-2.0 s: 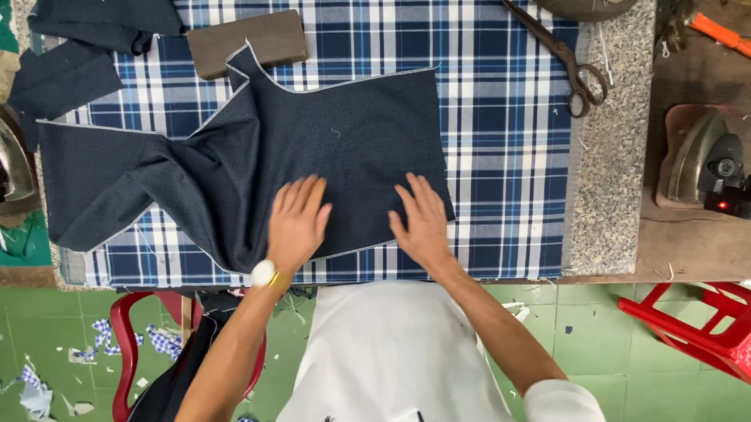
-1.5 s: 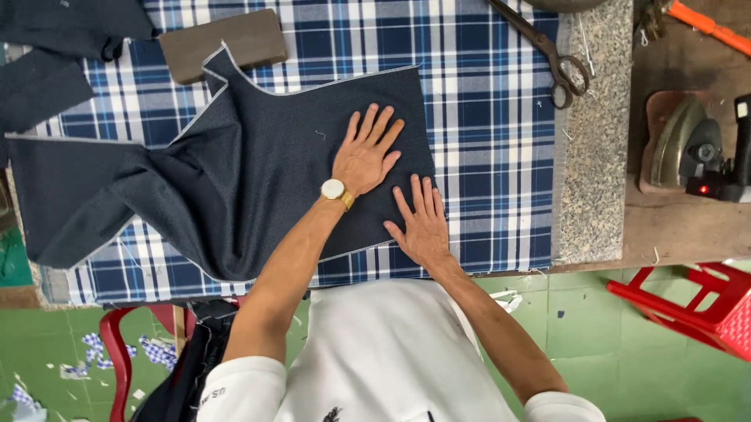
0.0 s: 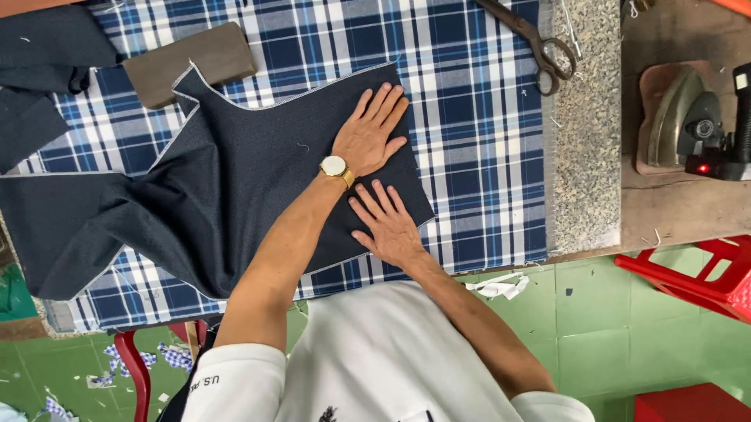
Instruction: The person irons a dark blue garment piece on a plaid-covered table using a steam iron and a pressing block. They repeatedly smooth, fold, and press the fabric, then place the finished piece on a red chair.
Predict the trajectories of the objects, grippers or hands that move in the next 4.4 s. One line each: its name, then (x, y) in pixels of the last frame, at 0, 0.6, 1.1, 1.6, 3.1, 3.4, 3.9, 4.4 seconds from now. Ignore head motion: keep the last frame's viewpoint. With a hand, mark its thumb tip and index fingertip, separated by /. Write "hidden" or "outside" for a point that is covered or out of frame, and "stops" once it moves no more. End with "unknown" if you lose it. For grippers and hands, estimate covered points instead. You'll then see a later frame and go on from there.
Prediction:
left hand: (410, 140)/(409, 99) (347, 199)/(333, 164) (364, 219)/(357, 182) stops
right hand: (350, 233)/(348, 199) (403, 207)/(412, 175) (370, 209)/(372, 173) (379, 203)/(377, 174) outside outside outside outside

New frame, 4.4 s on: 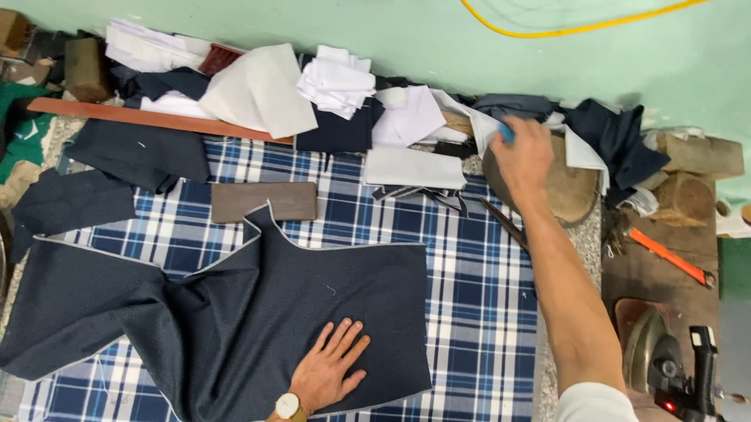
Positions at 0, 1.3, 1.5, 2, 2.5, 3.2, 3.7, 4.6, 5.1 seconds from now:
dark blue trouser panel: (241, 322) (241, 322) (241, 322) (247, 320) (250, 318) (257, 323) (251, 325) (249, 325) (244, 321)
tan oval tailor's ham: (546, 178) (546, 178) (543, 184) (539, 178) (529, 320) (450, 354) stops
left hand: (367, 373)/(371, 338) (361, 377)/(364, 341) (358, 372)/(346, 337) (421, 404)/(404, 382) (396, 350)/(394, 344) outside/(403, 406) (433, 369)/(421, 328) (399, 355)/(392, 320) (422, 361)/(419, 317)
right hand: (501, 135)/(506, 118) (575, 228)/(575, 224) (578, 218)/(570, 217) (586, 195)/(580, 195) (602, 355)/(612, 332) (511, 370)/(512, 358) (425, 421)/(423, 408) (402, 401)/(409, 375) (399, 419)/(405, 382)

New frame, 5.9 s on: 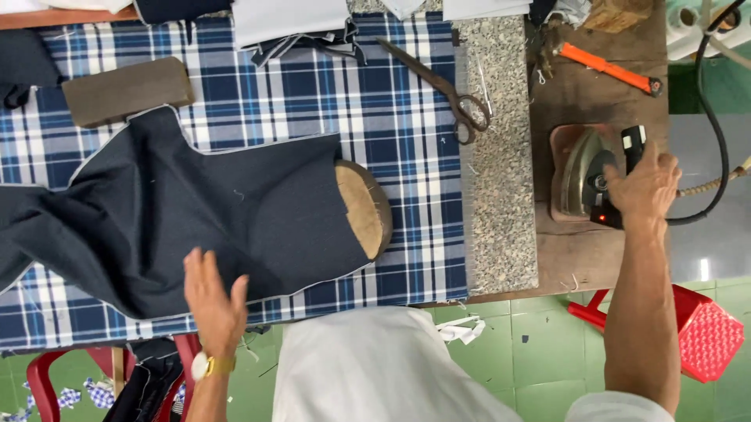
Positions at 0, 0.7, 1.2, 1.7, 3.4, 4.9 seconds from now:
steam iron with black handle: (601, 178) (587, 233) (366, 260) (300, 264) (300, 187) (450, 199)
brown rectangular pressing block: (127, 91) (127, 91) (127, 91) (127, 91) (154, 93) (309, 208)
left hand: (242, 278)/(210, 253) (200, 290)/(172, 271) (199, 265)/(176, 242) (167, 260)/(145, 235) (147, 115)/(125, 61) (314, 235)/(319, 203)
right hand: (607, 169)/(651, 143) (589, 199)/(610, 215) (323, 267)/(347, 245) (240, 309)/(264, 282) (245, 215)/(257, 185) (432, 165)/(454, 167)

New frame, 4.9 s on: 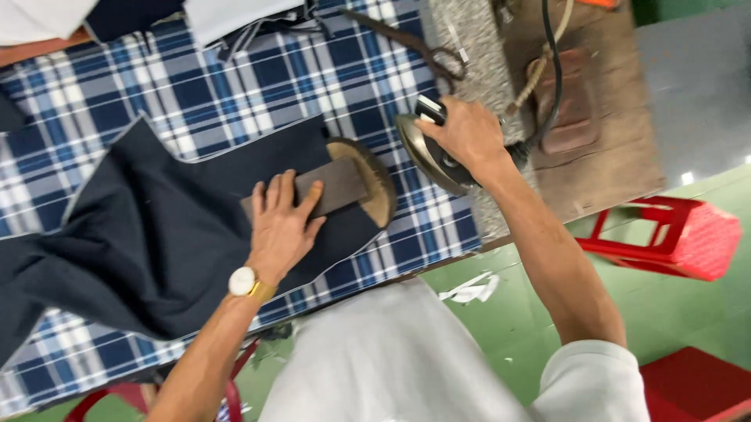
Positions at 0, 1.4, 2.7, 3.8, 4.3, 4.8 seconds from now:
steam iron with black handle: (446, 150) (566, 93) (577, 99) stops
brown rectangular pressing block: (311, 192) (311, 195) (300, 194) (43, 123) stops
tan oval tailor's ham: (366, 182) (366, 182) (336, 180) (323, 177) (365, 169) outside
left hand: (322, 218)/(320, 184) (325, 212)/(320, 181) (314, 217)/(312, 183) (100, 164)/(76, 144) (139, 274)/(101, 269) (178, 338)/(151, 344)
right hand: (421, 121)/(443, 118) (569, 78)/(578, 71) (391, 205)/(398, 198) (370, 189)/(378, 192) (404, 158)/(423, 157) outside

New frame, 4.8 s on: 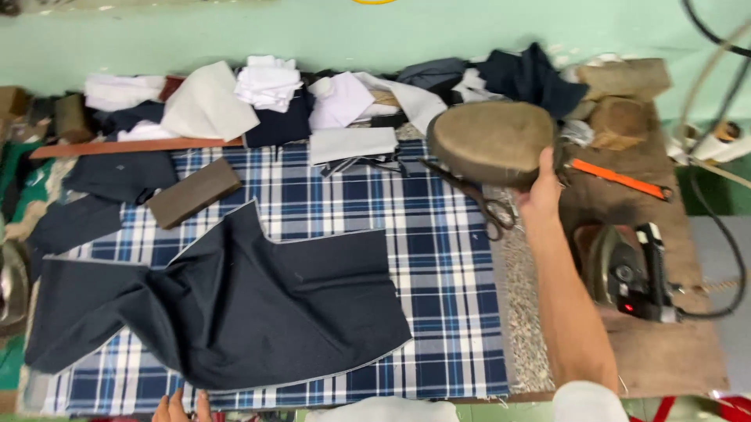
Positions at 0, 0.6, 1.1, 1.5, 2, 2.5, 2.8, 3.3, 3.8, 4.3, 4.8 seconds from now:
dark blue trouser panel: (229, 305) (225, 307) (223, 297) (229, 326) (217, 311) (221, 312) (235, 309) stops
steam iron with black handle: (625, 272) (625, 272) (625, 272) (625, 272) (625, 272) (625, 272) (625, 272) (614, 266) (632, 275) (631, 309) (419, 300)
tan oval tailor's ham: (493, 144) (463, 141) stops
left hand: (202, 388)/(178, 386) (172, 364)/(151, 372) (140, 349)/(150, 354) (139, 374)/(132, 388) (258, 275)/(238, 255) (288, 271)/(272, 243) (311, 275)/(300, 246) (272, 306)/(254, 285) (225, 380)/(201, 369) (233, 360)/(217, 349) (233, 361)/(216, 350)
right hand: (546, 147)/(538, 150) (435, 248)/(440, 265) (409, 318)/(417, 322) (413, 374)/(425, 371) (374, 284)/(387, 264) (341, 299)/(357, 266) (371, 294)/(378, 266) (612, 279)/(633, 258) (630, 235)/(638, 247) (626, 269)/(645, 281) (392, 290)/(420, 279)

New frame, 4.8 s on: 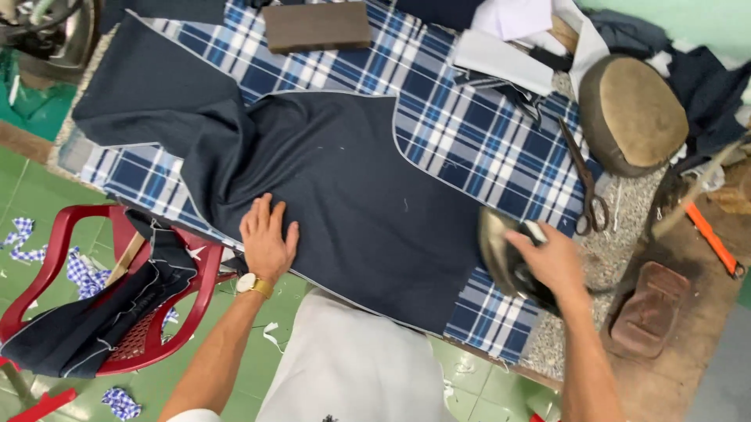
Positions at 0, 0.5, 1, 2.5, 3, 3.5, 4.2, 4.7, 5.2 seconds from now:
dark blue trouser panel: (287, 176) (287, 176) (287, 176) (287, 176) (298, 189) (298, 185) (378, 231) (366, 207) (390, 95)
steam iron with black handle: (516, 258) (357, 133) (392, 148) (685, 358) (676, 326) stops
left hand: (295, 223)/(283, 204) (295, 221)/(283, 203) (292, 222)/(283, 203) (315, 231)/(307, 214) (405, 307)/(383, 289) (401, 291)/(385, 289) (593, 309)/(586, 316) (638, 200)/(617, 223) outside
right hand: (500, 236)/(522, 239) (317, 106)/(347, 103) (366, 110)/(387, 115) (657, 316)/(662, 349) unknown

